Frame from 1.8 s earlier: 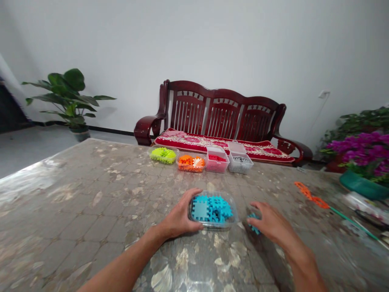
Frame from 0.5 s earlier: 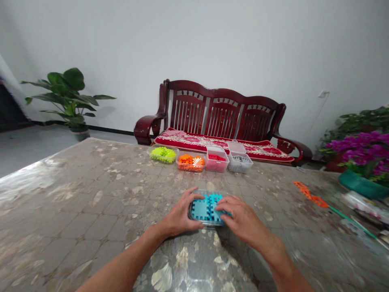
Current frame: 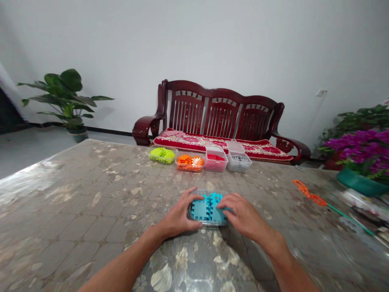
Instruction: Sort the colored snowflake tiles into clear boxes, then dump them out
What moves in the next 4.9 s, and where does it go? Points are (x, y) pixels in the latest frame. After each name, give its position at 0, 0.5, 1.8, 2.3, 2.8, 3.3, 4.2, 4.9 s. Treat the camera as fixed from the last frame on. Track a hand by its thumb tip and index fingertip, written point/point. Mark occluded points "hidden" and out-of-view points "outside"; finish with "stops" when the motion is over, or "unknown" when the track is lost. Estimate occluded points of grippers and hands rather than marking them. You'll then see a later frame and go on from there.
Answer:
blue snowflake tile: (219, 213) (219, 213) (222, 204) (233, 198) hidden hidden hidden hidden
clear box of blue tiles: (210, 209) (211, 209) (216, 200) (225, 196) (231, 195) (259, 189) (263, 171) (264, 172)
left hand: (199, 227)/(203, 199) (200, 225)/(200, 189) (198, 209)/(196, 188) (200, 221)/(205, 194) (207, 222)/(213, 204) (204, 218)/(211, 206) (201, 217)/(210, 208) (166, 166)/(166, 157)
right hand: (226, 212)/(217, 211) (233, 207)/(222, 206) (228, 215)/(232, 189) (236, 209)/(238, 188) (233, 205)/(230, 203) (263, 198)/(257, 195) (269, 181)/(264, 174) (237, 203)/(232, 195)

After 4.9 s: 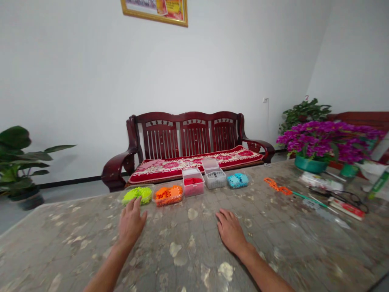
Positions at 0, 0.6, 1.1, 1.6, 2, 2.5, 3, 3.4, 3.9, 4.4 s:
clear box of lime green tiles: (138, 195) (137, 196) (130, 210) (189, 234) (207, 226) (205, 231) (205, 229) stops
clear plastic lid: hidden hidden hidden hidden hidden hidden (252, 225) (235, 205) (211, 226) (206, 223)
left hand: (143, 209)/(141, 198) (138, 205)/(141, 199) (131, 218)/(134, 217) (196, 256)/(197, 252) (215, 246)/(216, 241) (198, 249)/(196, 216) (199, 244)/(194, 217) (197, 238)/(190, 212) (190, 229)/(186, 210) (188, 223)/(191, 208)
right hand: (221, 222)/(215, 215) (221, 222)/(215, 215) (221, 222)/(216, 215) (220, 225)/(215, 216) (244, 226)/(236, 217) (292, 227)/(277, 220) (264, 214)/(261, 215) (249, 204)/(247, 197) (221, 207)/(216, 205) (216, 207)/(210, 206)

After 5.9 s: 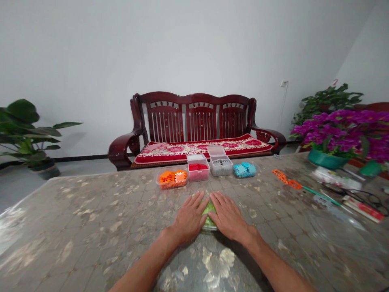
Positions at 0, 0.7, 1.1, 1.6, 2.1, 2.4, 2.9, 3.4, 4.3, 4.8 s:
clear box of lime green tiles: (210, 214) (207, 215) (250, 199) (272, 186) stops
clear box of orange tiles: (173, 178) (173, 178) (173, 178) (173, 178) (174, 181) (181, 198) (220, 223) (216, 224) stops
clear plastic lid: (210, 210) (207, 211) (250, 195) (272, 183) stops
clear plastic lid: hidden hidden hidden hidden hidden (300, 234) (286, 230) (284, 224) (262, 221) (220, 221)
left hand: (207, 215)/(210, 200) (192, 203)/(193, 192) (207, 221)/(209, 210) (173, 195)/(177, 183) (171, 187)/(173, 186) (181, 207)/(182, 206) (221, 244)/(223, 238) (206, 243)/(201, 210) (204, 236)/(203, 213) (187, 217)/(189, 202)
right hand: (210, 213)/(210, 196) (206, 228)/(203, 205) (247, 207)/(239, 194) (278, 199)/(274, 182) (288, 224)/(286, 216) (262, 232)/(260, 211) (303, 249)/(293, 216) (299, 234)/(291, 219) (284, 219)/(281, 217) (256, 221)/(254, 224)

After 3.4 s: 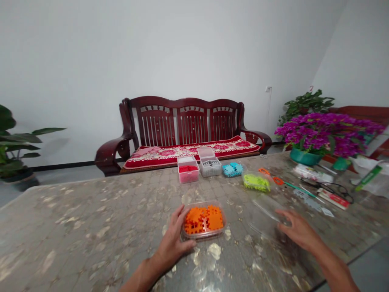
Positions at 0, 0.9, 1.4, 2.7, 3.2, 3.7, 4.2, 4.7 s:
clear box of orange tiles: (204, 221) (204, 221) (204, 220) (204, 220) (204, 220) (206, 220) (240, 204) (282, 206)
clear plastic lid: (267, 217) (244, 213) (205, 217) (204, 215) (203, 214) (206, 216) (240, 200) (283, 203)
clear plastic lid: hidden hidden (268, 226) (268, 226) (268, 226) (269, 224) (245, 252) (247, 237)
left hand: (194, 241)/(190, 209) (193, 234)/(192, 212) (176, 216)/(178, 202) (203, 219)/(203, 203) (203, 218)/(201, 203) (193, 236)/(193, 208) (228, 216)/(227, 195) (247, 198)/(248, 182)
right hand: (279, 224)/(273, 212) (262, 210)/(260, 209) (237, 214)/(236, 216) (210, 217)/(206, 201) (209, 216)/(206, 201) (256, 229)/(257, 211) (245, 274)/(234, 251) (235, 263)/(230, 231)

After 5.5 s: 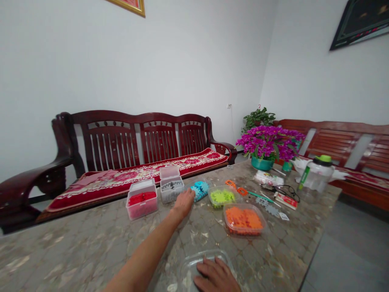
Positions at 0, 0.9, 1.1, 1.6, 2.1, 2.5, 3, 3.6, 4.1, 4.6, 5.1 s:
clear box of blue tiles: (199, 191) (150, 270) (146, 274) (144, 277) (146, 272) (146, 272) (146, 272) (154, 267) (191, 208) (202, 185) (201, 187)
clear box of orange tiles: (244, 220) (244, 220) (244, 220) (244, 220) (244, 220) (244, 220) (244, 220) (244, 220) (250, 229) stops
clear plastic lid: (245, 217) (245, 217) (245, 217) (245, 217) (245, 217) (245, 217) (245, 217) (245, 217) (251, 226) stops
clear plastic lid: (205, 270) (207, 265) (211, 255) (143, 273) (148, 265) (148, 265) (149, 264) (155, 261) (191, 204) (202, 182) (202, 183)
left hand: (196, 201)/(195, 196) outside outside/(121, 286) (123, 273)/(129, 250) (139, 270)/(145, 242) (143, 267)/(148, 251) (145, 266)/(146, 244) outside/(141, 253) (190, 222)/(181, 208) (203, 208)/(209, 194) (178, 197)/(180, 190)
right hand: outside/(196, 283) (223, 290)/(210, 260) (221, 267)/(212, 246) outside/(152, 254) (151, 267)/(159, 233) (151, 265)/(155, 236) (151, 263)/(156, 237) (217, 220)/(217, 206) (235, 247)/(230, 230) (236, 251)/(228, 238) (237, 250)/(229, 241)

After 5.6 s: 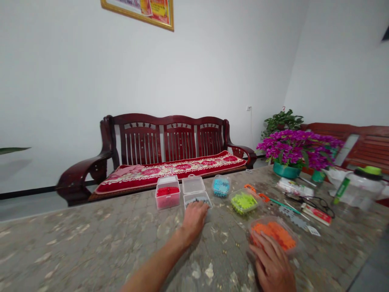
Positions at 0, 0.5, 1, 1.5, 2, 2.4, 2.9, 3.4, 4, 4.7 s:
hinged clear box of gray tiles: (197, 204) (201, 225) (202, 227) (201, 229) (200, 226) (200, 207) (196, 188) stops
hinged clear box of red tiles: (168, 195) (168, 195) (168, 195) (168, 195) (168, 195) (168, 195) (167, 201) (171, 231) stops
left hand: (205, 211)/(209, 211) (196, 243)/(183, 204) (193, 246)/(187, 205) (199, 242)/(201, 208) (198, 239)/(201, 209) (167, 200)/(169, 195) (161, 205)/(162, 208) (156, 240)/(158, 241) (163, 246)/(170, 213) (169, 244)/(173, 213)
right hand: (259, 256)/(250, 247) (221, 202)/(214, 200) (211, 200)/(206, 205) (203, 231)/(201, 206) (206, 236)/(202, 210) (204, 216)/(197, 202) (199, 194)/(193, 182) (186, 186)/(176, 193) (167, 244)/(168, 216) (165, 245)/(168, 216)

